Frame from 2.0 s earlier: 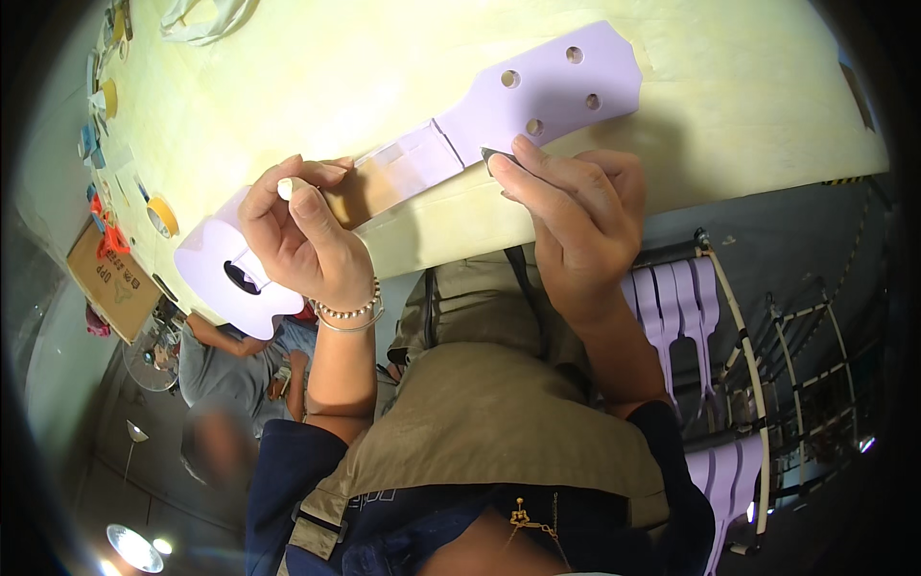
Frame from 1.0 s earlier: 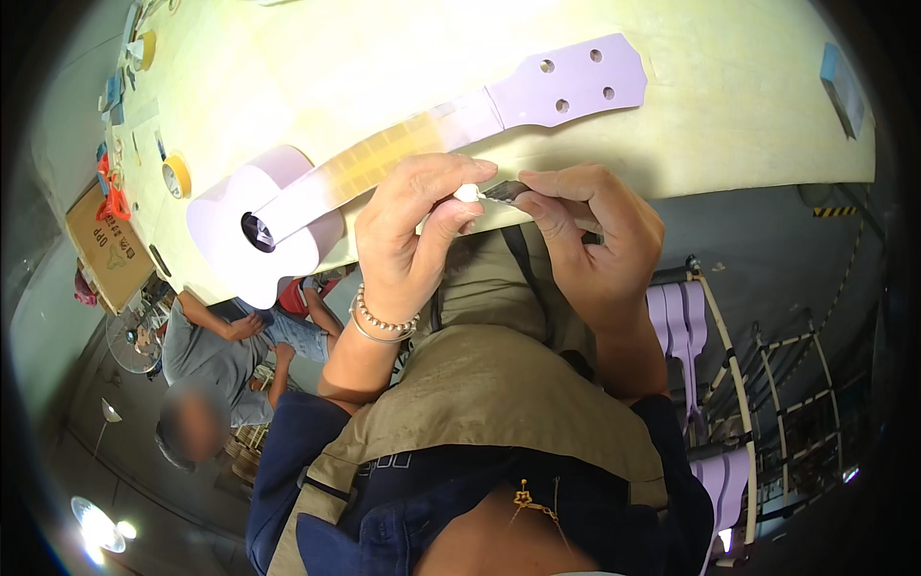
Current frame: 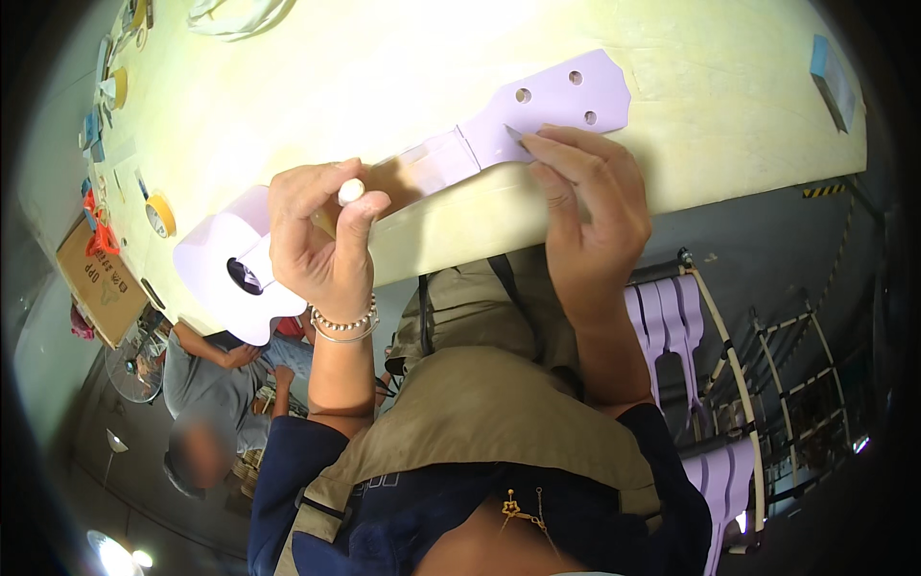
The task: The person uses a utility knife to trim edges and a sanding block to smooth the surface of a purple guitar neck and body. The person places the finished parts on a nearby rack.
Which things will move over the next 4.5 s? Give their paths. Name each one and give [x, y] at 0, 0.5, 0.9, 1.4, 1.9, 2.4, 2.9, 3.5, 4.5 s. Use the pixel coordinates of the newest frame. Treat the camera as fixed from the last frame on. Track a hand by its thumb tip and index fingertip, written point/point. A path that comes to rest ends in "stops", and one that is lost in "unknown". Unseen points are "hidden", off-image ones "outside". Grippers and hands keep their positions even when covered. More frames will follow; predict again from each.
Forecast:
purple ukulele with taped fretboard: [381, 184] [392, 184] [396, 182] stops
small white stick: [351, 190] [364, 176] stops
utility knife blade: [517, 137] [499, 119] [493, 123] [490, 128] [489, 128] [494, 125] [483, 133] [487, 128] [474, 136]
left hand: [379, 188]/[349, 165] [386, 174]/[362, 154] stops
right hand: [539, 164]/[539, 140] [528, 149]/[516, 119] [524, 156]/[513, 124] [524, 154]/[512, 126] [525, 158]/[510, 128] [532, 158]/[514, 128] [523, 161]/[508, 131] [514, 162]/[502, 129] [516, 165]/[500, 135]

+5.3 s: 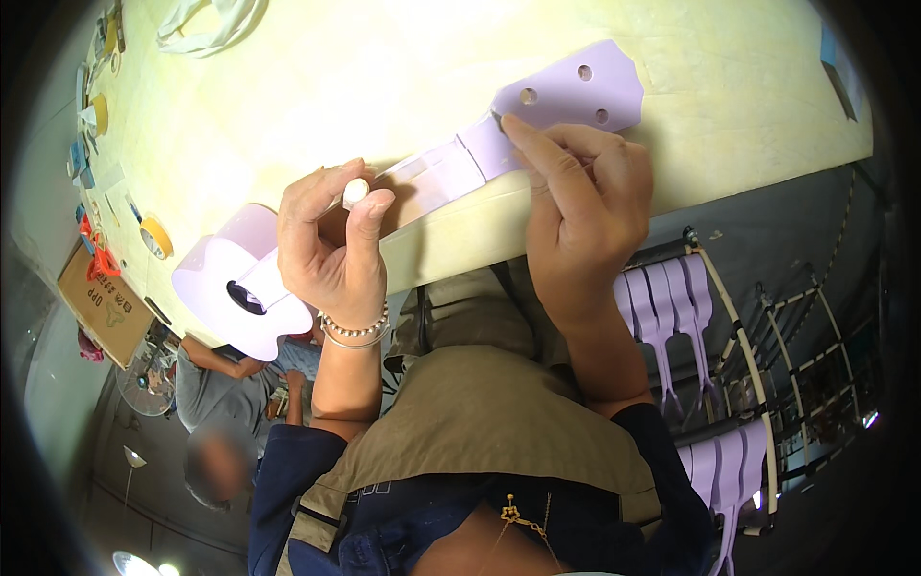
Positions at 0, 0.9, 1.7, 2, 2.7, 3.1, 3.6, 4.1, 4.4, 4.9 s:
purple ukulele with taped fretboard: [399, 192] [384, 194] [383, 191] [375, 191] [332, 220] [317, 232] [337, 228] [337, 228] [263, 216] [247, 447]
small white stick: [355, 192] [349, 188] [350, 185] [337, 185] [295, 215] [283, 207] outside outside stops
utility knife blade: [499, 122] [505, 172] [504, 174] [539, 187] [598, 202] [586, 200] [664, 23] outside stops
left hand: [380, 185]/[350, 164] [363, 181]/[338, 160] [364, 178]/[341, 158] [347, 179]/[324, 157] [303, 209]/[281, 195] [288, 203]/[275, 189] outside [309, 159]/[317, 161] [275, 271]/[264, 242] [254, 484]/[238, 456]
right hand: [534, 152]/[519, 125] [537, 198]/[522, 172] [537, 195]/[518, 177] [545, 206]/[544, 186] [592, 211]/[598, 199] [585, 209]/[591, 199] [659, 46]/[660, 30] unknown

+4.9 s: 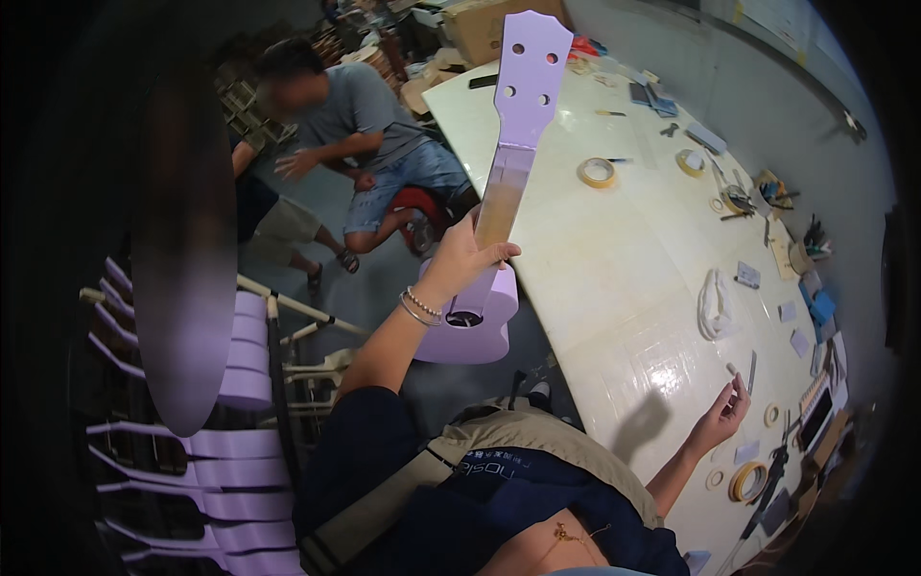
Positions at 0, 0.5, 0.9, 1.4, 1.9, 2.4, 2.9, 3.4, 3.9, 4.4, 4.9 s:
purple ukulele with taped fretboard: [495, 223] [341, 328] [229, 418] [180, 417] [192, 412] [197, 409] [197, 409] hidden hidden hidden hidden
purple ukulele with paper-stuffed sound hole: hidden [191, 483] [191, 483] [191, 483] [191, 483] [185, 431] [181, 410] [458, 316] [488, 281] [497, 290] [498, 294]
left hand: [518, 250]/[502, 217] [361, 336]/[328, 311] [170, 397]/[164, 397] [122, 393]/[123, 399] [140, 392]/[127, 402] [161, 422]/[165, 442] [177, 404]/[172, 406] [356, 278]/[375, 270] [397, 206]/[418, 203] [405, 200]/[430, 199] [412, 207]/[436, 205]
right hand: [729, 389]/[735, 379] [654, 339]/[654, 328] [595, 313]/[594, 302] [533, 304]/[531, 294] [505, 304]/[501, 296] [501, 314]/[497, 307] [532, 344]/[527, 340] [627, 341]/[605, 327] [647, 342]/[617, 325] [661, 362]/[637, 334] [667, 374]/[640, 346]

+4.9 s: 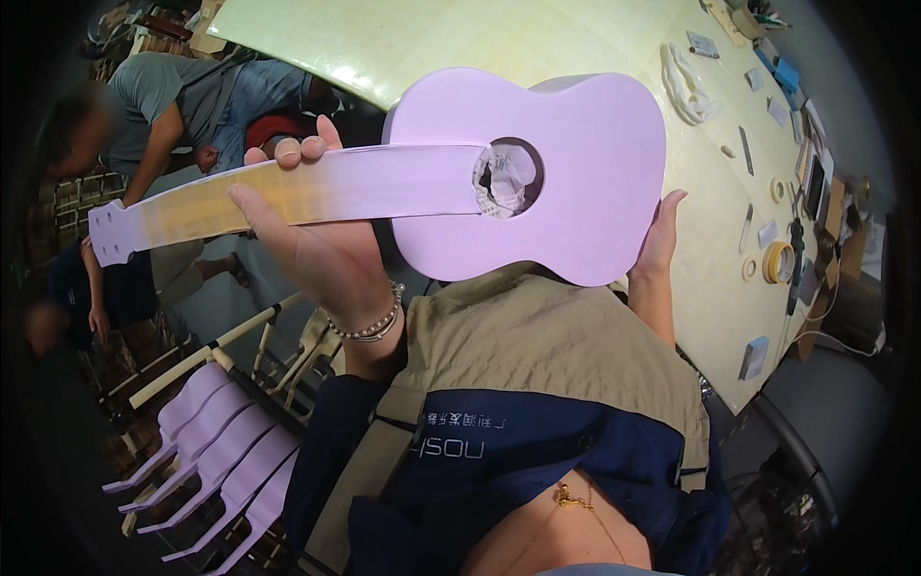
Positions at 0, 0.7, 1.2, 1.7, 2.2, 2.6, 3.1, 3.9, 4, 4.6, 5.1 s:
purple ukulele with paper-stuffed sound hole: [422, 180] [400, 155] [436, 138] [461, 144] [461, 171] [467, 167] [479, 167] [477, 124] [482, 126] [523, 165] [519, 176]
light gray sandpaper piece: [766, 235] [766, 235] [766, 235] [766, 235] [766, 235] [766, 235] [766, 235] [766, 235] [766, 235] [774, 223] [725, 167]
left hand: [229, 194]/[262, 155] [288, 155]/[309, 125] [321, 138]/[349, 106] [342, 156]/[345, 110] [311, 179]/[331, 124] [325, 152]/[353, 102] [355, 99]/[405, 52] [438, 51]/[457, 53] [453, 55]/[470, 59] [490, 76]/[504, 85] [490, 84]/[504, 92]
right hand: [681, 191]/[629, 163] [711, 211]/[645, 166] [715, 227]/[656, 189] [718, 240]/[665, 203] [715, 256]/[671, 206] [703, 255]/[661, 209] [679, 278]/[650, 229] [664, 272]/[654, 257] [687, 270]/[681, 260] [765, 221]/[780, 235] [724, 173]/[729, 169]

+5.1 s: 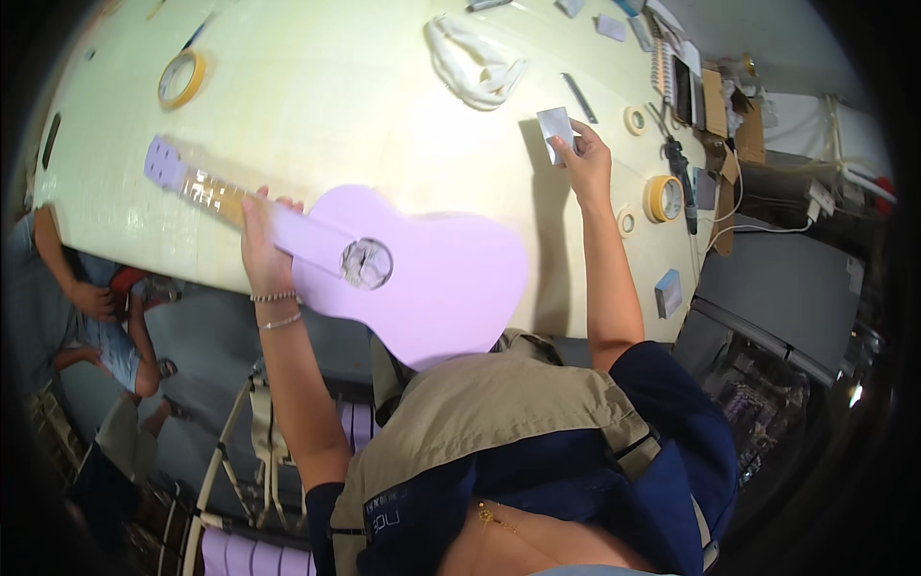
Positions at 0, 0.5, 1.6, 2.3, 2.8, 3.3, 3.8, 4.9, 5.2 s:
light gray sandpaper piece: [555, 132] hidden [611, 146] stops
folded gray sandpaper piece: [570, 6] [570, 6] [376, 219] [357, 214] [362, 216] [367, 220] [357, 219] [362, 222] [351, 215]
right hand: [558, 136]/[565, 125] [554, 21]/[562, 7] [393, 245]/[372, 220] [377, 255]/[355, 218] [380, 257]/[359, 220] [383, 261]/[366, 224] [372, 265]/[361, 219] [384, 287]/[370, 218] [380, 283]/[364, 221]

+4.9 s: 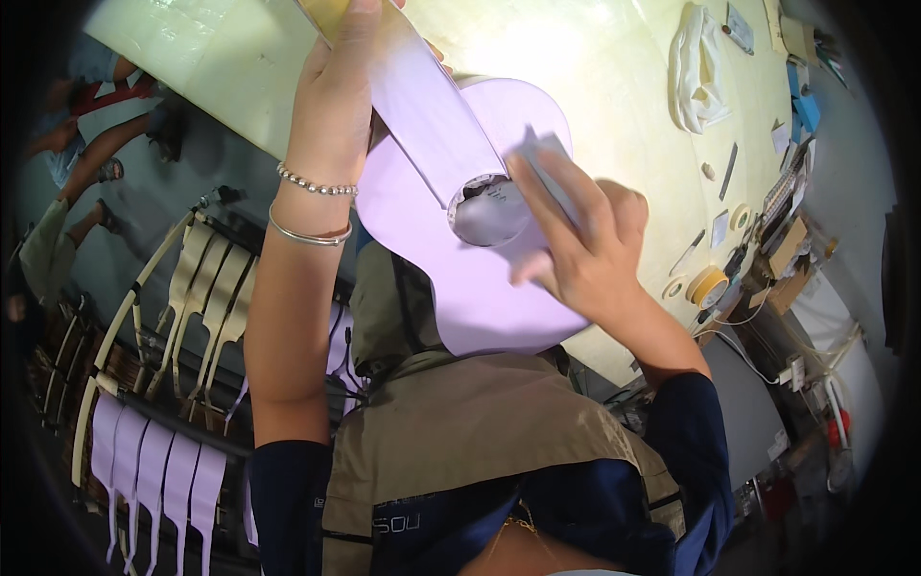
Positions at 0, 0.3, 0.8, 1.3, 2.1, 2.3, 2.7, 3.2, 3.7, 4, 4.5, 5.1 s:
folded gray sandpaper piece: [547, 170] [529, 142] [536, 146] [540, 157] [538, 152] [540, 162] [523, 123] [522, 121] [539, 155] [543, 158] [549, 176] [535, 139]
right hand: [498, 261]/[528, 153] [487, 247]/[514, 149] [490, 227]/[510, 136] [492, 227]/[515, 140] [496, 256]/[523, 150] [491, 247]/[520, 158] [484, 223]/[511, 133] [479, 207]/[499, 115] [497, 251]/[527, 153] [499, 225]/[524, 149] [529, 219]/[529, 168] [489, 210]/[506, 125]

